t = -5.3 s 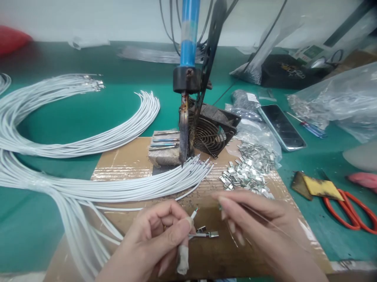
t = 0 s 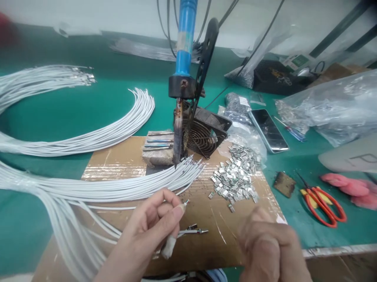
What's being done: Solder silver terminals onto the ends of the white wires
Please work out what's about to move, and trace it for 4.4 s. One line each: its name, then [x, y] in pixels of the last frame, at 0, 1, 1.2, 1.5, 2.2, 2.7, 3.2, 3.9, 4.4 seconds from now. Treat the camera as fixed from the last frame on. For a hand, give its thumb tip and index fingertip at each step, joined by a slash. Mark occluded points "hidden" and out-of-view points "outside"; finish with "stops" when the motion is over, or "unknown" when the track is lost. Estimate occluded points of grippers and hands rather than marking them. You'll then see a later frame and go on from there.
white wire: [181, 207] [185, 219] [184, 219] [185, 222] [171, 230] [183, 212] [182, 218] [175, 196] [164, 209]
thin solder wire: hidden [229, 232] [231, 237] [234, 237] [243, 237] [220, 246] [226, 234] [244, 226] [251, 224]
left hand: [192, 200]/[180, 215] [197, 212]/[180, 231] [197, 212]/[180, 230] [199, 215]/[180, 233] [197, 222]/[179, 233] [194, 202]/[184, 225] [192, 214]/[182, 223] [184, 189]/[175, 201] [185, 198]/[178, 207]
right hand: [262, 230]/[246, 249] [192, 215]/[186, 221] [192, 217]/[187, 217] [189, 222]/[190, 225] [196, 222]/[198, 240] [189, 216]/[186, 218] [195, 203]/[201, 228] [212, 194]/[213, 195] [208, 195]/[209, 195]

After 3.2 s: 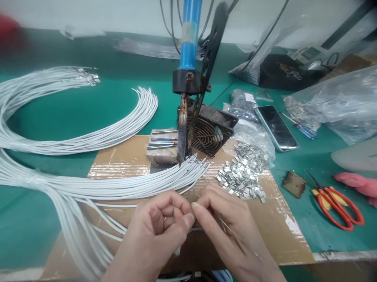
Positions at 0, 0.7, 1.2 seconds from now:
white wire: [187, 217] [180, 195] [170, 207]
thin solder wire: [234, 235] [252, 227] [260, 226]
left hand: [198, 213]/[187, 223] [189, 188]/[180, 200] [191, 197]/[183, 206]
right hand: [200, 202]/[207, 228] [217, 193]/[219, 194] [214, 195]/[215, 194]

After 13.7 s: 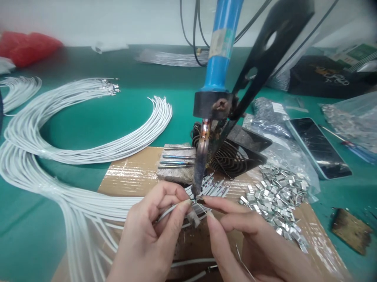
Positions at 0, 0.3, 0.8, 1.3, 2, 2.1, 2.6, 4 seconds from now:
white wire: [169, 210] [168, 210] [167, 211] [168, 212] [168, 215] [168, 218] [182, 208] [185, 207]
thin solder wire: [238, 251] [239, 252] [238, 252] [238, 249] [233, 244] stops
left hand: [190, 198]/[185, 208] [190, 199]/[185, 205] [189, 199]/[186, 205] [190, 199]/[186, 205] [191, 200]/[187, 209] [193, 202]/[187, 211] [203, 198]/[188, 210] [204, 197]/[189, 209]
right hand: [208, 220]/[209, 235] [209, 219]/[210, 234] [209, 217]/[211, 236] [208, 213]/[210, 230] [207, 208]/[210, 227] stops

